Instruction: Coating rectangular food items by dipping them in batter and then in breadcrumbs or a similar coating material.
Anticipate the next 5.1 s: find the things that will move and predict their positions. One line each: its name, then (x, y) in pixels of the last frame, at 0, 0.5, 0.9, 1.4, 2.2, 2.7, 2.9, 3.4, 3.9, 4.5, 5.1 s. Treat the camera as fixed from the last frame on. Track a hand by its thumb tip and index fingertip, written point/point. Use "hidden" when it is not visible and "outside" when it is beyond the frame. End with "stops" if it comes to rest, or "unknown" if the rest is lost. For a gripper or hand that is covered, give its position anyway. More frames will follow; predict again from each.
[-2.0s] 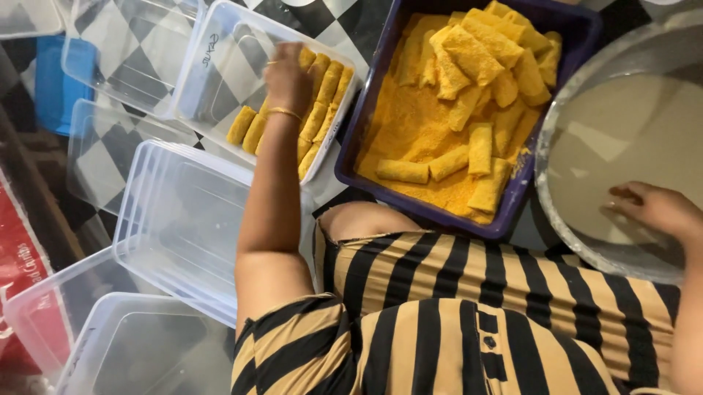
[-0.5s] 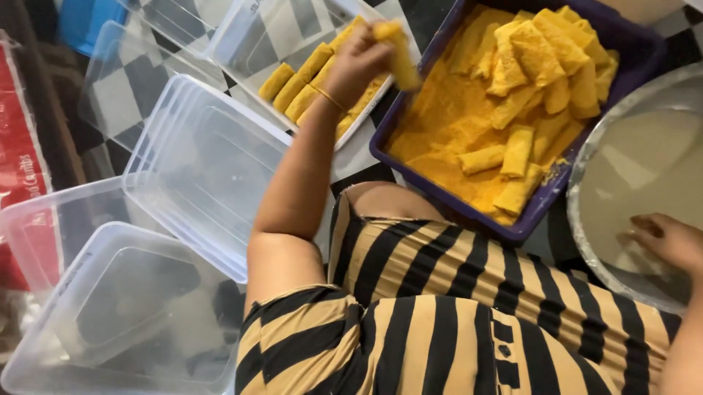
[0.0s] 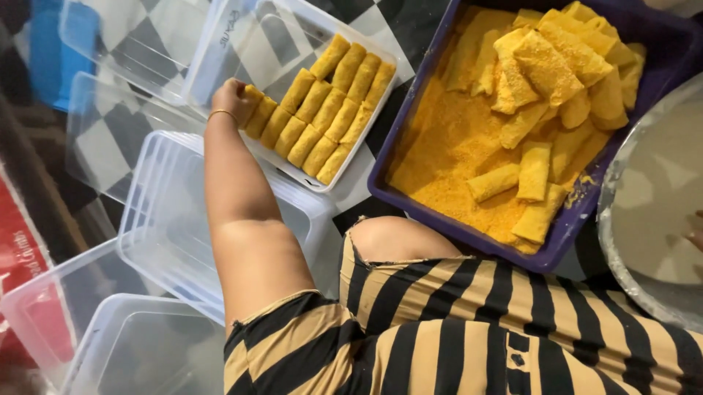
clear plastic container with rolls: (292, 90) (292, 90) (292, 90) (292, 90) (292, 90) (292, 90) (292, 90) (299, 96) (323, 140) (317, 148) (317, 148)
breaded roll: (248, 101) (248, 110) (247, 118) stops
breaded roll: hidden hidden hidden (512, 127) (375, 61) (286, 61) (288, 67) (304, 104) stops
breaded roll: hidden hidden hidden (451, 154) (451, 154) (451, 154) (451, 154) (451, 154) (451, 154) (434, 169) (459, 177)
left hand: (252, 93)/(246, 84) (271, 72)/(265, 61) (529, 61)/(521, 27) (509, 149)/(508, 110) (373, 73)/(374, 29) (285, 66)/(274, 45) (291, 68)/(279, 57) (342, 169)/(341, 170) (383, 182)/(378, 182) (461, 187)/(462, 183) (453, 202)/(469, 178)

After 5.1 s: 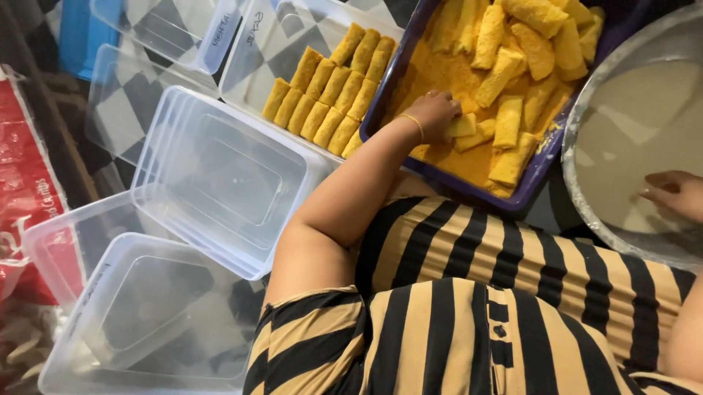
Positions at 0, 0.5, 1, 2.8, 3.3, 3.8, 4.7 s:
breaded roll: (455, 125) (360, 37) (272, 94) (264, 74) stops
breaded roll: (476, 135) (476, 135) (476, 135) (431, 68) (256, 39) (253, 51) (247, 75)
breaded roll: (499, 77) (499, 77) (499, 77) (499, 77) (499, 77) (499, 77) (495, 99)
left hand: (444, 139)/(459, 115) (357, 63)/(357, 40) (275, 100)/(267, 92) (427, 63)/(428, 28) (256, 41)/(247, 24) (280, 41)/(260, 19) (482, 107)/(497, 82)

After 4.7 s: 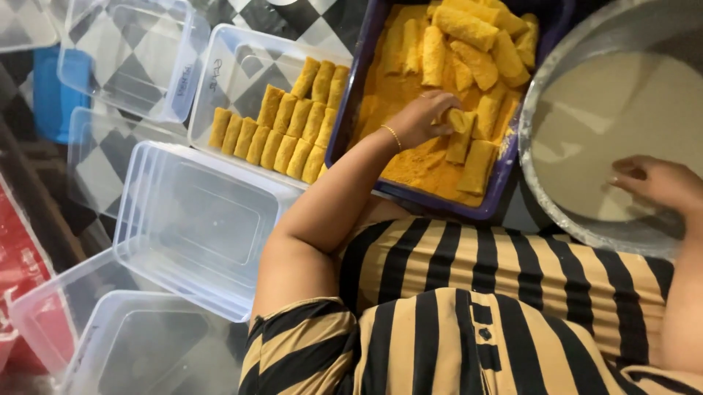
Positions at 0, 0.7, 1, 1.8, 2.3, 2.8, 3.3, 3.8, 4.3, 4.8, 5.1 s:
breaded roll: (459, 123) (264, 75) (265, 99) (257, 97) stops
breaded roll: (412, 46) (412, 46) (412, 46) (406, 67) (406, 115) (416, 105) (258, 54) (251, 77) (242, 90) stops
breaded roll: (393, 49) (393, 49) (393, 49) (393, 49) (393, 49) (393, 49) (393, 49) (393, 49) (398, 49) (415, 71) (362, 37)
left hand: (447, 133)/(457, 108) (274, 77)/(265, 56) (265, 98)/(260, 86) (417, 36)/(405, 40) (412, 119)/(399, 98) (409, 122)/(421, 99) (269, 56)/(261, 37) (263, 74)/(249, 61) (410, 43)/(394, 27) (404, 86)/(409, 62) (358, 63)/(366, 32)
right hand: (613, 184)/(624, 169) (647, 191)/(655, 174) (648, 191)/(656, 174) (619, 184)/(633, 171) (611, 180)/(622, 167) (616, 184)/(625, 170) (634, 191)/(641, 173) (635, 187)/(643, 170) (610, 183)/(624, 169) (608, 181)/(620, 167) (618, 181)/(625, 167)

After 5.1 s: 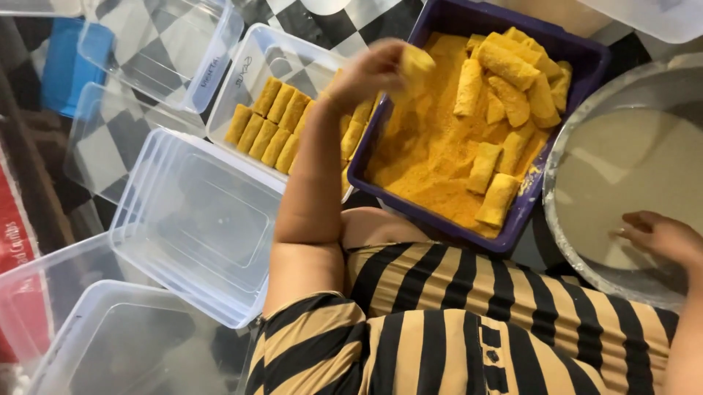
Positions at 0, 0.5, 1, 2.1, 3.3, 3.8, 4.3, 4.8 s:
breaded roll: (415, 66) (318, 63) (325, 76) (318, 81) stops
breaded roll: (468, 87) (468, 87) (468, 87) (456, 108) (305, 76) stops
breaded roll: (509, 65) (509, 65) (509, 65) (509, 65) (509, 65) (460, 62) (277, 53) (294, 62)
left hand: (399, 87)/(413, 58) (318, 71)/(313, 58) (325, 76)/(321, 67) (445, 114)/(462, 81) (408, 36)/(422, 18) (450, 77)/(458, 48) (280, 54)/(275, 36) (291, 60)/(281, 41)

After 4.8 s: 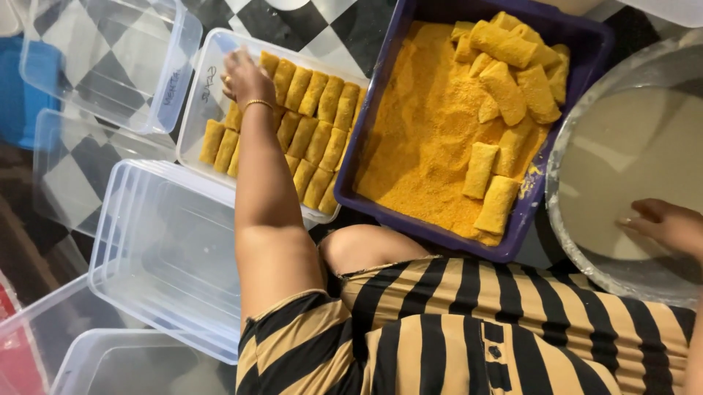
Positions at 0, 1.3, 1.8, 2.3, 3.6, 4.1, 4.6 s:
breaded roll: (504, 44) (336, 56) (219, 85) (219, 103) stops
breaded roll: hidden hidden (468, 32) (468, 32) (246, 47) (251, 62) hidden
left hand: (263, 66)/(250, 46) (333, 77)/(334, 45) (220, 102)/(210, 88) (314, 48)/(320, 26) (252, 58)/(245, 38) (247, 77)/(242, 59) (266, 55)/(259, 27)

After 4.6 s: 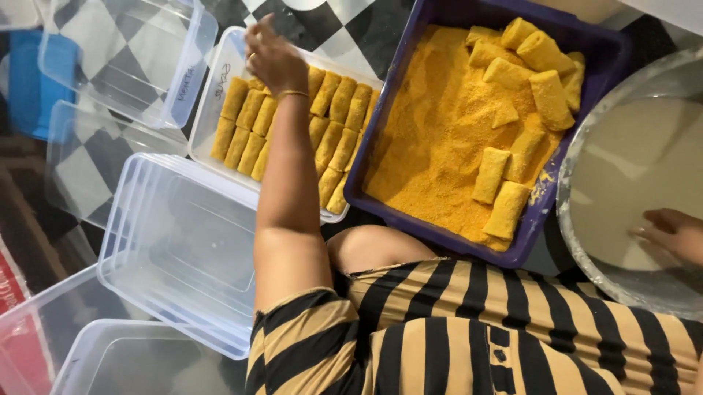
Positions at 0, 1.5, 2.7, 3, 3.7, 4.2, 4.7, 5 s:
breaded roll: (484, 37) (469, 43) (241, 34) (245, 30) (249, 24) (260, 48) stops
breaded roll: (491, 174) (491, 174) (491, 174) (491, 174) (491, 174) (491, 174) (505, 169) (499, 143)
left hand: (282, 47)/(277, 19) (459, 63)/(470, 27) (251, 45)/(238, 21) (245, 46)/(238, 29) (252, 52)/(251, 17) (468, 101)/(478, 95) (480, 170)/(487, 147) (478, 140)/(486, 119)
right hand: (638, 232)/(653, 215) (625, 234)/(642, 218) (645, 232)/(659, 216) (647, 230)/(661, 214) (638, 227)/(656, 211) (616, 206)/(630, 192) (620, 190)/(634, 174) (613, 189)/(624, 172)

